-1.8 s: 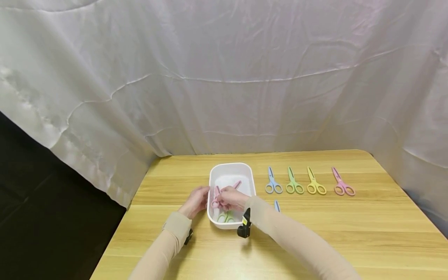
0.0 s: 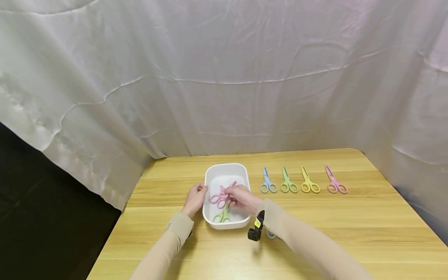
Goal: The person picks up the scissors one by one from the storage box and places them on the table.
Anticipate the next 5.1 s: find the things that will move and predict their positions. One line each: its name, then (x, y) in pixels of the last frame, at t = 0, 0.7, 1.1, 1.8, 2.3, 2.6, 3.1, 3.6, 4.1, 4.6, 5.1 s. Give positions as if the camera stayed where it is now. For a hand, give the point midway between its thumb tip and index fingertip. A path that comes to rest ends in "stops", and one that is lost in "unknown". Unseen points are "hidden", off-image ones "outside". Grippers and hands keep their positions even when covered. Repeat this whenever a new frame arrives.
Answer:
pink scissors: (227, 194) (234, 187) (243, 185) (263, 186) (271, 188) (275, 191) (281, 197) (288, 200) (291, 206) (294, 211) (296, 215)
right hand: (223, 194) (232, 187) (242, 184) (263, 181) (271, 184) (275, 188) (281, 198) (285, 200) (286, 204) (291, 210) (295, 214)

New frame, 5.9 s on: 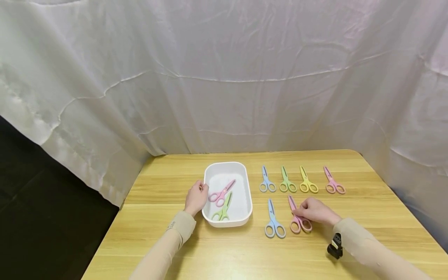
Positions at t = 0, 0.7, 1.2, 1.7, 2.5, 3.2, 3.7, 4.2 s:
right hand: (299, 215) (297, 214) (296, 214) (296, 213) (296, 214) (288, 200) (275, 194) (260, 189)

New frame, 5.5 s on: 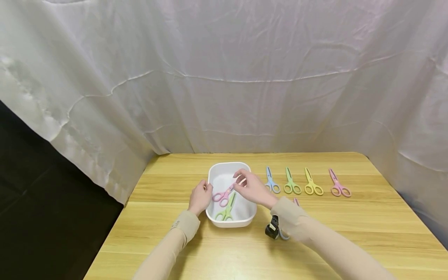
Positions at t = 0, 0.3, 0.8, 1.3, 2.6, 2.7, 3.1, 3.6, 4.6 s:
right hand: (235, 182) (231, 183) (225, 187) (223, 193) (225, 218) stops

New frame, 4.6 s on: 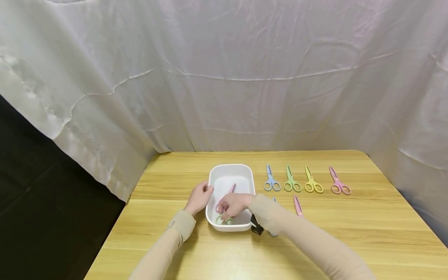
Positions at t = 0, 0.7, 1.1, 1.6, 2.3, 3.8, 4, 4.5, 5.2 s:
pink scissors: (228, 197) (230, 194) (230, 192) (230, 191) (230, 189) (238, 179) (238, 179) (240, 179) (251, 181)
right hand: (222, 217) (225, 203) (228, 198) (228, 195) (229, 187) (236, 178) (237, 177) (243, 176) (253, 179)

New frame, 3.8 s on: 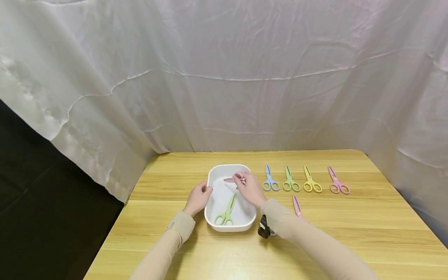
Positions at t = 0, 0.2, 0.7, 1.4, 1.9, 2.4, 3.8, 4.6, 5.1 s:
pink scissors: (237, 179) (237, 179) (239, 180) (250, 181) (258, 183) (269, 184) (303, 193) (320, 205) (322, 211)
right hand: (234, 178) (236, 177) (242, 176) (252, 179) (262, 179) (273, 181) (303, 190) (317, 199) (320, 208)

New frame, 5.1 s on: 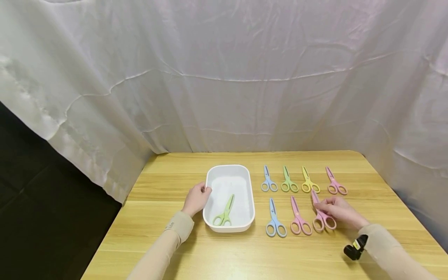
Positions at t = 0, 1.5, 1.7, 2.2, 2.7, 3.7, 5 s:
right hand: (318, 209) (321, 213) (321, 212) (320, 212) (320, 211) (320, 210) (276, 192)

